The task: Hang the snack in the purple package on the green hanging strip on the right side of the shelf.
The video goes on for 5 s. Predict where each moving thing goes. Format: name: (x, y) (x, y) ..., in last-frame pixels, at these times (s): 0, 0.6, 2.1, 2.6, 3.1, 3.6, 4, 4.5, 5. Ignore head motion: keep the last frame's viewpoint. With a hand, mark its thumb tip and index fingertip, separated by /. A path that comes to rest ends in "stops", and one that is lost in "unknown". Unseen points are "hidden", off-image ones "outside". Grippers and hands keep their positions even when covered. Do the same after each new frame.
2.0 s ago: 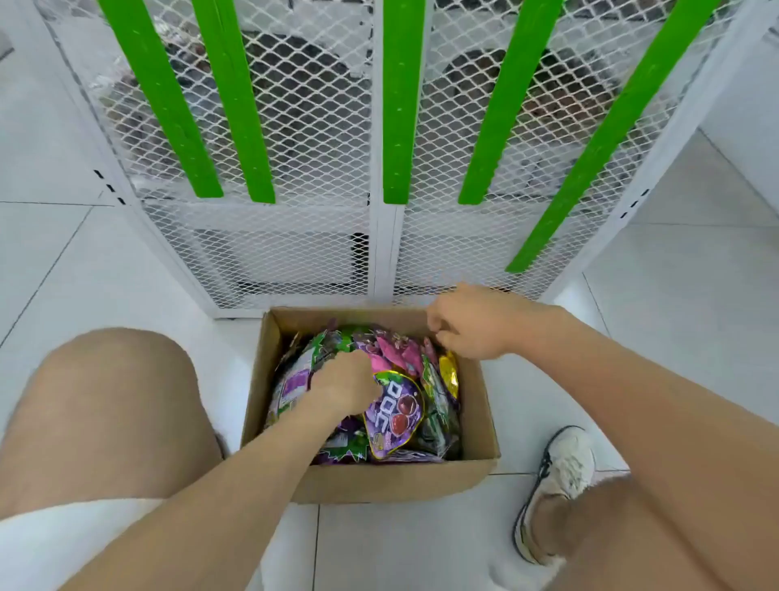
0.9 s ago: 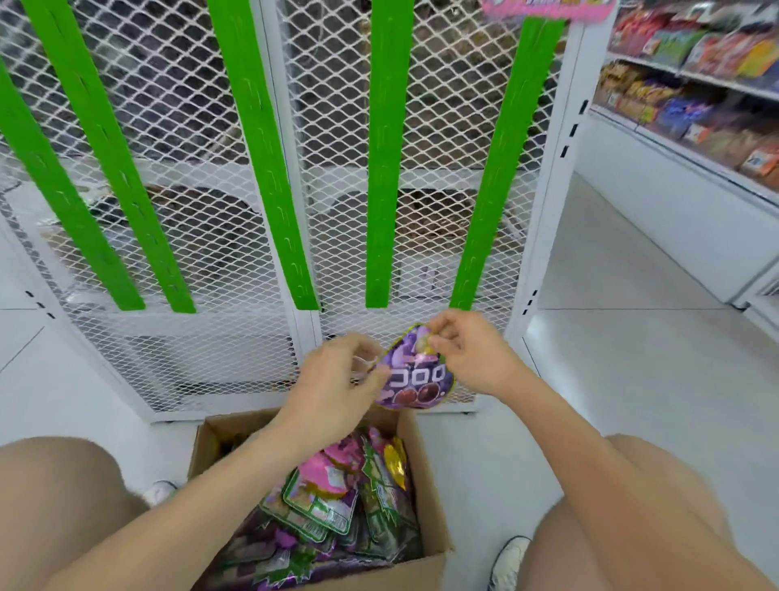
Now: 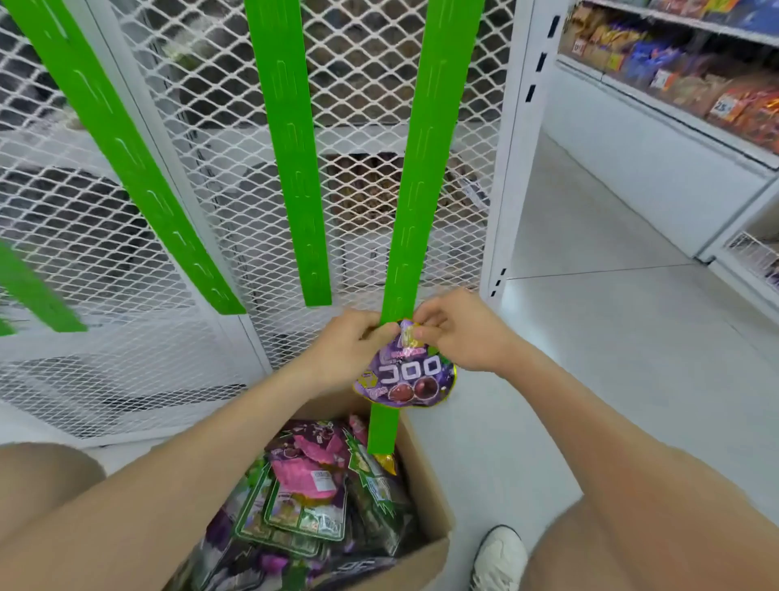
purple grape candy pouch: (408, 369) (409, 544) (392, 504) (446, 447) (431, 412) (399, 387) stops
purple grape candy pouch: hidden hidden hidden hidden hidden hidden (339, 516) (388, 415) (479, 405)
long green hanging strip: (421, 201) (418, 326) (409, 346) (466, 284) (468, 278) (384, 326) stops
left hand: (393, 326)/(375, 350) (382, 443)/(371, 463) (360, 446)/(371, 445) (339, 575)/(355, 581) outside (296, 549)/(308, 496) (326, 490)/(328, 493) (354, 406)/(354, 399) (406, 353)/(396, 325)
right hand: (412, 335)/(413, 332) (410, 484)/(413, 496) (404, 453)/(411, 455) (464, 408)/(472, 417) (458, 403)/(464, 401) (361, 504)/(374, 507) (360, 504)/(371, 468) (394, 421)/(398, 400) (469, 377)/(486, 374)

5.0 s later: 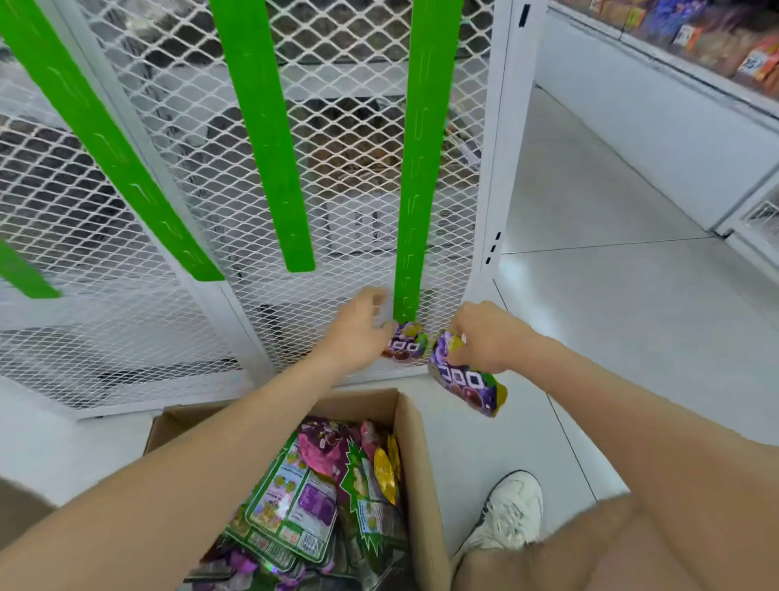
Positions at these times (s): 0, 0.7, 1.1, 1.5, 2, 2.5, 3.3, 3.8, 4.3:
purple grape candy pouch: (466, 377) (421, 381) (399, 388) (406, 393) (377, 354) stops
purple grape candy pouch: hidden hidden hidden hidden hidden hidden hidden (309, 404) (375, 426)
long green hanging strip: (422, 152) (408, 181) (403, 183) (416, 195) (411, 185) stops
left hand: (394, 324)/(385, 295) (403, 324)/(394, 340) (391, 332)/(395, 345) (387, 348)/(386, 348) (235, 467)/(208, 438) (250, 427)/(252, 438) (274, 509)/(241, 465) (287, 427)/(296, 401) (373, 387)/(372, 384)
right hand: (459, 349)/(476, 345) (417, 338)/(441, 356) (413, 347)/(430, 366) (414, 354)/(433, 375) (334, 484)/(350, 482) (332, 454)/(346, 474) (313, 491)/(330, 449) (348, 395)/(349, 415) (382, 371)/(389, 380)

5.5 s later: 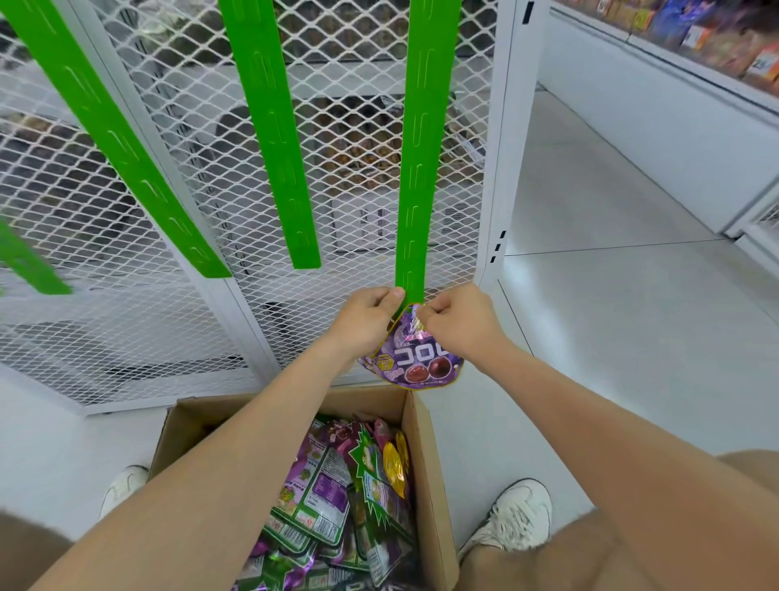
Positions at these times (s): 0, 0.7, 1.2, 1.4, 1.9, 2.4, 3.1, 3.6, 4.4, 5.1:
purple grape candy pouch: (415, 351) (387, 336) stops
purple grape candy pouch: hidden (391, 476) (386, 486) (373, 441) (346, 405) (418, 329) (413, 322) (408, 321) (392, 323) (392, 323)
long green hanging strip: (421, 152) (412, 193) (412, 193) (412, 193) (412, 193) (412, 193) (428, 131) (424, 139) stops
left hand: (400, 288)/(400, 315) (328, 458)/(339, 449) (310, 467)/(325, 461) (312, 436)/(329, 419) (327, 388)/(327, 377) (388, 303)/(387, 264) (408, 261)/(404, 285) (372, 302)/(378, 287) (190, 479)/(197, 464) (232, 400)/(233, 411)
right hand: (429, 311)/(449, 330) (407, 429)/(417, 445) (404, 472)/(393, 449) (388, 435)/(377, 436) (391, 380)/(380, 389) (425, 287)/(445, 318) (428, 283)/(446, 309) (431, 309)/(441, 307) (290, 488)/(285, 494) (306, 425)/(327, 445)

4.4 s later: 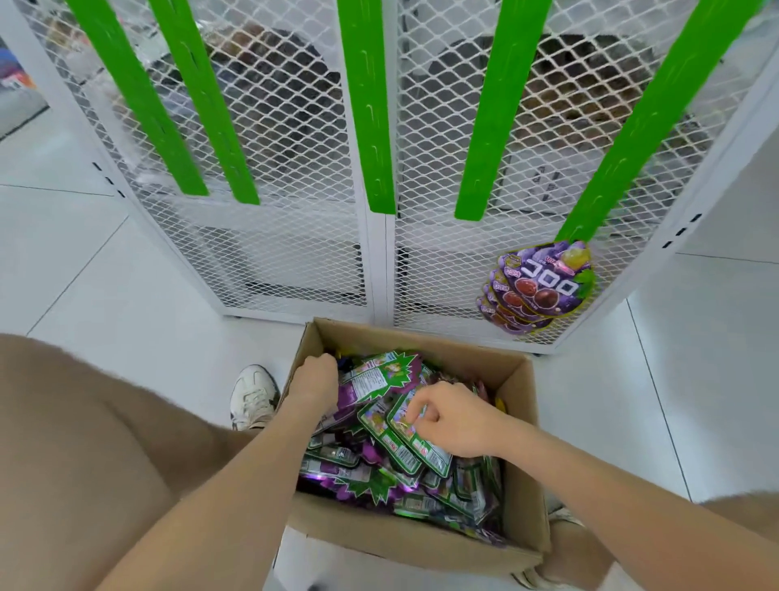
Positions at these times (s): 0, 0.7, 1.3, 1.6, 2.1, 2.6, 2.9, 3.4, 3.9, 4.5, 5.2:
violet candy pouch with yellow corner: hidden (382, 350) (523, 348) (618, 290) (651, 250) (636, 270) (639, 261) (615, 278) (611, 272) stops
purple grape candy pouch: hidden hidden hidden hidden hidden hidden hidden hidden hidden (474, 504) (562, 320)
long green hanging strip: (645, 122) (645, 122) (645, 122) (645, 122) (715, 24) (733, 28) (744, 24) (730, 50) (767, 22) stops
left hand: (320, 386)/(324, 376) (371, 328)/(371, 338) (482, 315)/(473, 314) (559, 262)/(564, 247) (610, 198)/(606, 216) (601, 209)/(611, 221) (605, 209)/(610, 217) (591, 207)/(585, 229) (404, 424)/(409, 426) (418, 438)/(447, 436) (541, 379)/(567, 349)
right hand: (420, 417)/(412, 421) (445, 366)/(462, 389) (519, 326)/(523, 315) (606, 257)/(601, 281) (630, 193)/(621, 231) (626, 215)/(639, 261) (633, 210)/(635, 252) (606, 231)/(621, 273) (503, 437)/(509, 451) (481, 472)/(467, 467) (575, 313)/(561, 314)

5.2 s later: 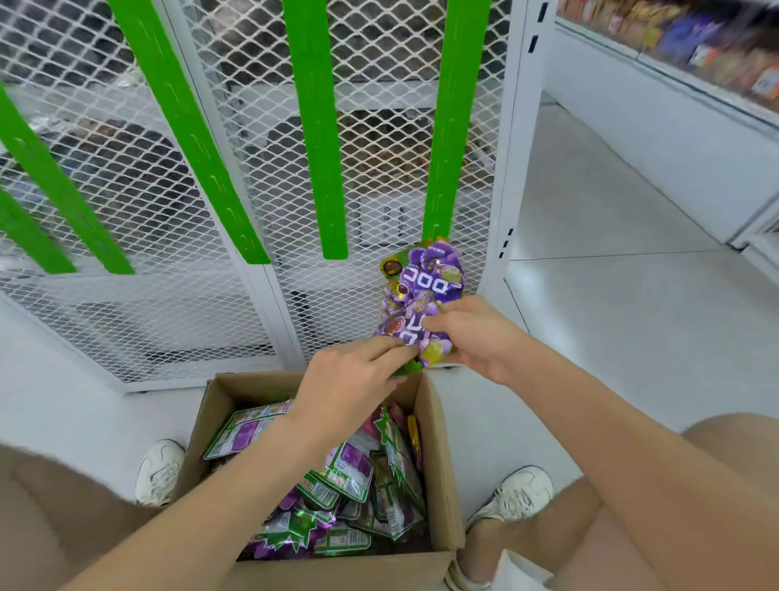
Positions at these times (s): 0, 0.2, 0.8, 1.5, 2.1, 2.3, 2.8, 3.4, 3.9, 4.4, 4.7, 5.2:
purple grape candy pouch: (417, 333) (448, 316) (466, 253) (463, 234) (460, 245) (455, 254) stops
purple grape candy pouch: hidden hidden hidden hidden hidden hidden hidden (403, 394) (417, 343) (454, 243) (453, 222) (466, 257)
long green hanging strip: (452, 122) (452, 122) (452, 122) (464, 66) (458, 99) (458, 99) (458, 99) (458, 99) (458, 99) (458, 99) (472, 30) (483, 42)
left hand: (404, 387)/(416, 355) (422, 323)/(410, 297) (407, 253)/(411, 249) (437, 193)/(446, 203) (417, 234)/(402, 214) (404, 337)/(404, 341) (404, 423)/(402, 419) (397, 366)/(393, 381) (383, 311)/(391, 307) (423, 207)/(427, 180) (437, 180)/(439, 173) (464, 158)/(471, 188)
right hand: (421, 325)/(415, 327) (446, 299)/(457, 309) (461, 240)/(461, 249) (454, 200)/(462, 224) (463, 258)/(483, 269) (452, 307)/(457, 319) (447, 346)/(440, 353) (433, 359)/(438, 376) (427, 345)/(412, 336) (478, 212)/(470, 220) (470, 166)/(476, 201) (480, 194)/(493, 223)

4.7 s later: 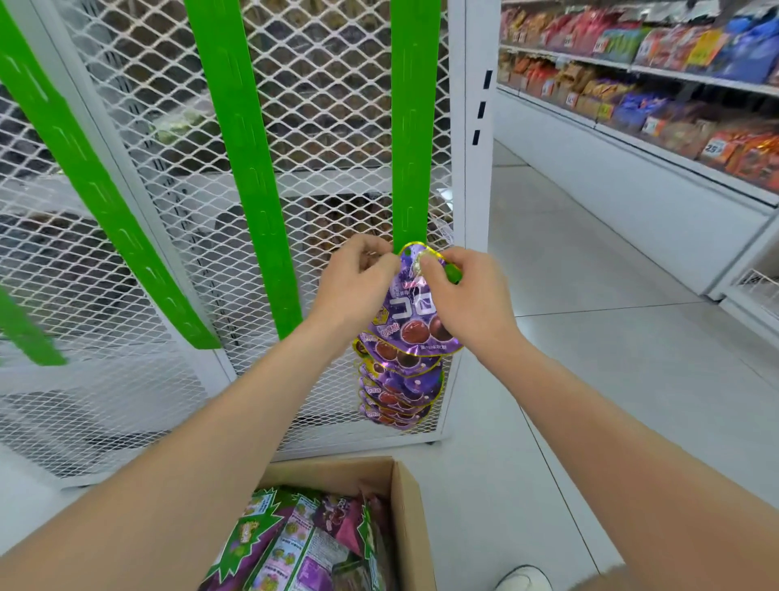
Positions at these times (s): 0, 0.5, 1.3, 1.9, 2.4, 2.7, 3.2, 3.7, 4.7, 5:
purple grape candy pouch: (413, 305) (428, 343) (403, 335) (387, 305) (387, 305) (387, 305) (387, 305) (387, 305) (387, 305) hidden
purple grape candy pouch: hidden hidden hidden hidden hidden hidden hidden (350, 492) (384, 376) (411, 319)
long green hanging strip: (413, 126) (419, 140) (408, 141) (399, 256) stops
left hand: (393, 263)/(395, 255) (418, 243)/(424, 276) (403, 239)/(389, 277) (371, 468)/(359, 475) (309, 529)/(319, 503) (344, 525)/(349, 509) (349, 548)/(314, 514) (348, 483)/(331, 491) (342, 363)/(357, 367) (374, 296)/(383, 255)
right hand: (425, 250)/(435, 285) (438, 278)/(453, 309) (416, 281)/(440, 321) (414, 464)/(430, 476) (430, 475)/(435, 479) (433, 495)/(438, 499) (418, 499)/(419, 499) (406, 486)/(413, 489) (396, 335)/(390, 340) (420, 265)/(425, 290)

